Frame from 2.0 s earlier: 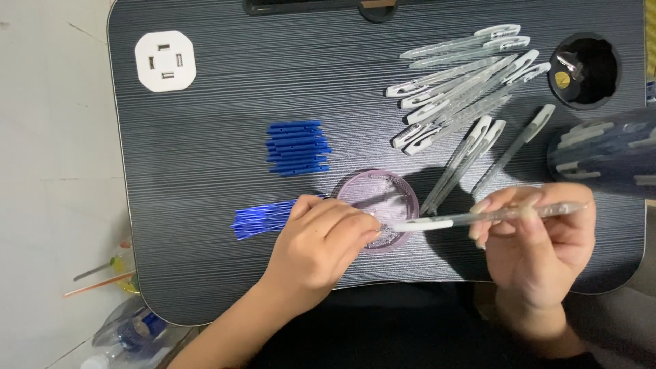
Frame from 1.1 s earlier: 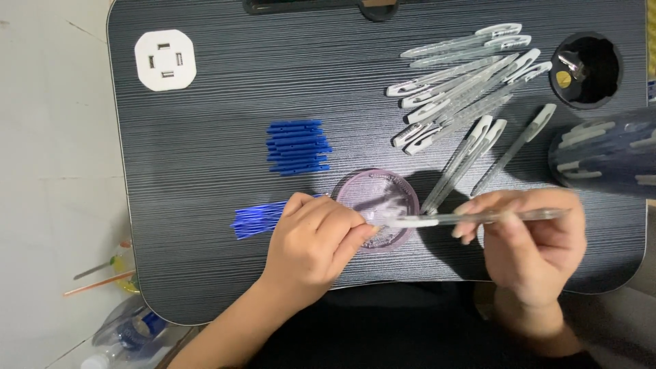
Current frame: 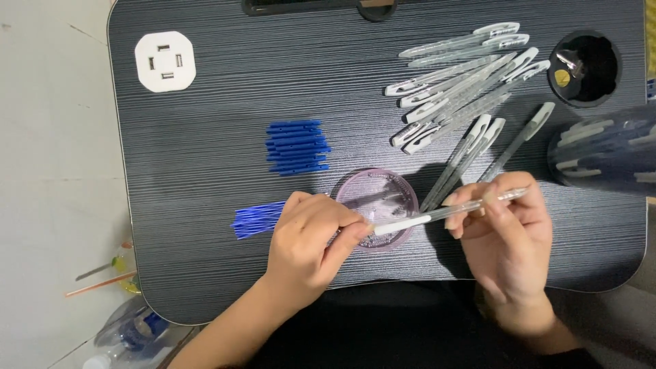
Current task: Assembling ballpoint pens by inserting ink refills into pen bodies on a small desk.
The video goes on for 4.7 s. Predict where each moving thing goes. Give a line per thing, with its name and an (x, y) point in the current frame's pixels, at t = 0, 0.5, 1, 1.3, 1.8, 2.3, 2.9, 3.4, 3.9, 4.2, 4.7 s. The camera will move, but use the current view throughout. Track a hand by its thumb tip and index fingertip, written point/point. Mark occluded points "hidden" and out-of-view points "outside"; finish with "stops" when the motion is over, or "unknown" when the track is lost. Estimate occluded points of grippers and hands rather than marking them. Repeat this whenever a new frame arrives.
clear pen barrel with white clip: (451, 211) (414, 212) (463, 198) (466, 198) (458, 196) (431, 200) (476, 196) (469, 203) (468, 205) (452, 195) (435, 204)
pile of blue plastic pen inserts: (297, 147) (297, 147) (297, 147) (297, 147) (297, 147) (297, 147) (303, 149) (311, 166) (303, 188) stops
bunch of blue ink refills: (259, 219) (259, 219) (302, 210) (300, 212) (243, 237) stops
blue ink refill: hidden hidden hidden hidden (299, 200) (340, 210) hidden hidden hidden hidden hidden
blue plastic pen insert: hidden hidden hidden hidden hidden hidden hidden hidden (289, 166) (294, 171) (347, 205)
left hand: (369, 223)/(361, 226) (356, 228)/(353, 216) (306, 207)/(296, 195) (295, 207)/(289, 196) (295, 204)/(290, 195) (319, 227)/(322, 214) (309, 193)/(290, 137) (311, 184)/(305, 143) (291, 174)/(281, 161) (298, 179)/(290, 168) (340, 210)/(336, 200)
right hand: (492, 202)/(494, 194) (461, 200)/(448, 198) (494, 185)/(480, 183) (496, 186)/(483, 181) (494, 189)/(479, 182) (479, 198)/(470, 195) (496, 188)/(483, 180) (494, 189)/(483, 183) (496, 190)/(482, 185) (490, 192)/(478, 188) (489, 205)/(481, 197)

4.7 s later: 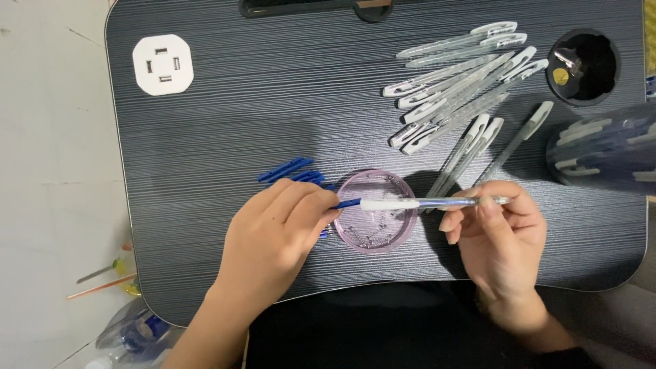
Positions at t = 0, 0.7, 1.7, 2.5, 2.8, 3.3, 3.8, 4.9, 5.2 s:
clear pen barrel with white clip: (435, 203) (415, 231) (405, 239) hidden hidden hidden hidden hidden hidden
clear pen barrel with white clip: (514, 146) (514, 146) (514, 146) (514, 146) (514, 146) (514, 146) (514, 146) (504, 219) (471, 214)
blue plastic pen insert: (345, 204) (367, 233) (354, 242) hidden hidden hidden hidden hidden hidden
left hand: (339, 210)/(335, 199) (358, 241)/(343, 233) (346, 252)/(333, 241) (343, 260)/(345, 242) (344, 256)/(345, 244) (344, 256)/(344, 242) (343, 243)/(346, 240) (384, 239)/(378, 236) (391, 251)/(385, 239)
right hand: (488, 204)/(480, 195) (472, 200)/(450, 253) (444, 245)/(456, 229) unknown

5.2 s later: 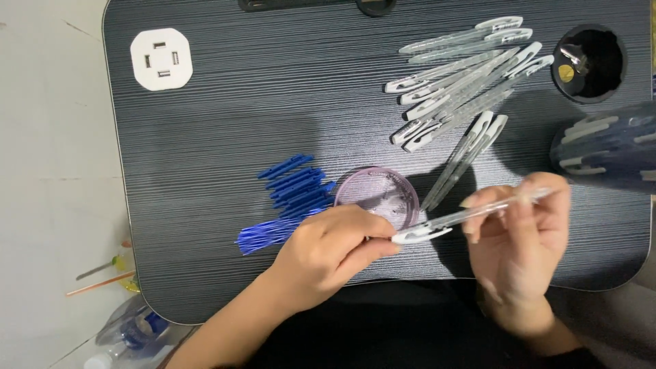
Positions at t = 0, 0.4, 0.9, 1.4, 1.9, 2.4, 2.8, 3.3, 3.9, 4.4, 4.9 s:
clear pen barrel with white clip: (476, 213) (551, 200) (541, 197) (440, 199) (408, 215) (471, 205) (456, 202) (440, 192) (444, 194) (410, 217) (383, 237)
blue ink refill: hidden hidden hidden (299, 223) (322, 236) hidden hidden hidden hidden hidden hidden
blue plastic pen insert: (281, 166) (281, 166) (281, 166) (281, 166) (281, 166) (281, 165) (278, 166) (340, 205) (347, 213) (338, 231) (321, 239)
left hand: (394, 250)/(388, 238) (295, 228)/(281, 225) (283, 228)/(269, 225) (291, 234)/(273, 230) (334, 258)/(312, 228) (261, 174)/(257, 167) (261, 177)/(258, 168) (312, 224)/(307, 206) (319, 237)/(313, 223) (318, 249)/(310, 243) (317, 249)/(305, 236)
right hand: (520, 200)/(523, 193) (560, 166)/(550, 167) (558, 169)/(546, 164) (485, 197)/(489, 187) (456, 204)/(455, 197) (493, 181)/(486, 174) (489, 183)/(486, 178) (492, 187)/(495, 178) (494, 190)/(496, 181) (478, 194)/(451, 221) (420, 247)/(423, 233)

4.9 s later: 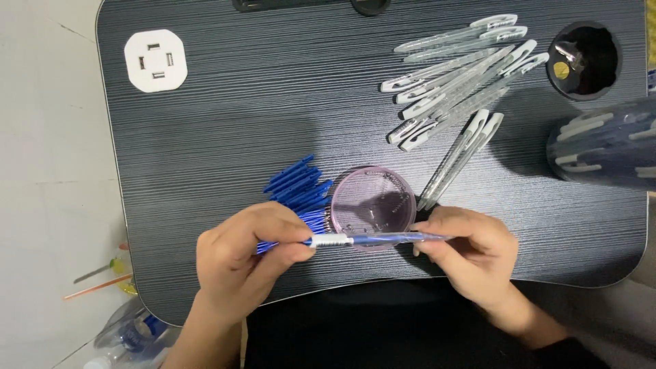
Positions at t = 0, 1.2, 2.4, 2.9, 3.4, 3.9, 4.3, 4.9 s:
clear pen barrel with white clip: (381, 239) (424, 287) hidden hidden hidden hidden hidden hidden
clear pen barrel with white clip: (465, 160) (465, 160) (465, 160) (482, 189) (501, 206) (468, 211) (429, 227) (516, 210)
left hand: (315, 251)/(303, 239) (380, 303)/(378, 267) (365, 269)/(366, 252) (366, 231)/(374, 223) (389, 234)/(388, 234) (387, 250)/(383, 242) (365, 269)/(353, 243) (282, 233)/(271, 216)
right hand: (419, 247)/(422, 233) (439, 300)/(429, 276) (498, 206)/(495, 187) (477, 207)/(480, 190) (524, 202)/(527, 191) (493, 203)/(491, 196) (464, 212)/(455, 209) (519, 178)/(508, 188)

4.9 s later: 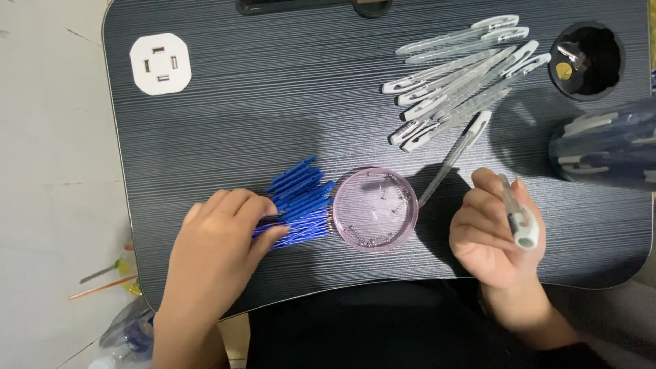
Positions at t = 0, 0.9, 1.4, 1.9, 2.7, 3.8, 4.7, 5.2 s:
clear pen barrel with white clip: (515, 211) (445, 205) (421, 226) (477, 208) (448, 206) (389, 241) hidden hidden
blue ink refill: hidden (297, 233) (317, 255) hidden hidden hidden hidden hidden
blue plastic pen insert: (293, 169) (293, 169) (293, 169) (291, 162) (352, 213) hidden hidden hidden
left hand: (282, 235)/(271, 218) (286, 244)/(266, 244) (331, 283)/(310, 218) (279, 172)/(274, 166) (327, 228)/(332, 211) (336, 234)/(326, 225) (335, 252)/(332, 230) (335, 251)/(332, 226)
right hand: (518, 179)/(507, 189) (476, 204)/(474, 201) (450, 220)/(444, 215) (495, 192)/(485, 191) (489, 202)/(476, 201) (425, 251)/(435, 233) unknown

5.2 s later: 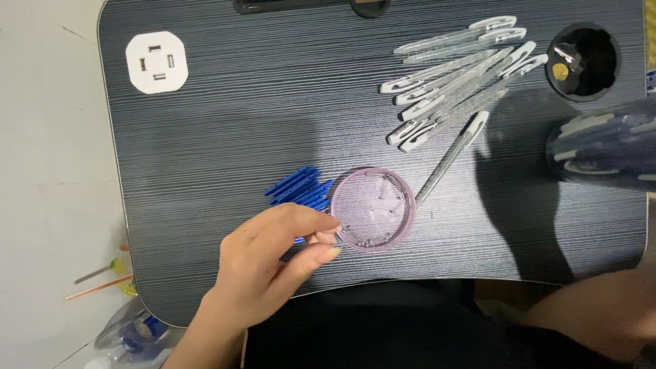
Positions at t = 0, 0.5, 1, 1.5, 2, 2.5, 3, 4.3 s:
clear pen barrel with white clip: (453, 157) (453, 157) (467, 172) (495, 203) (488, 199) (471, 209) (465, 215) (476, 211)
left hand: (338, 251)/(334, 226) (339, 252)/(334, 226) (348, 228)/(351, 217) (360, 216)/(370, 201) (372, 214)/(369, 210) (388, 240)/(380, 236) (380, 246)/(375, 237) (282, 258)/(266, 228)

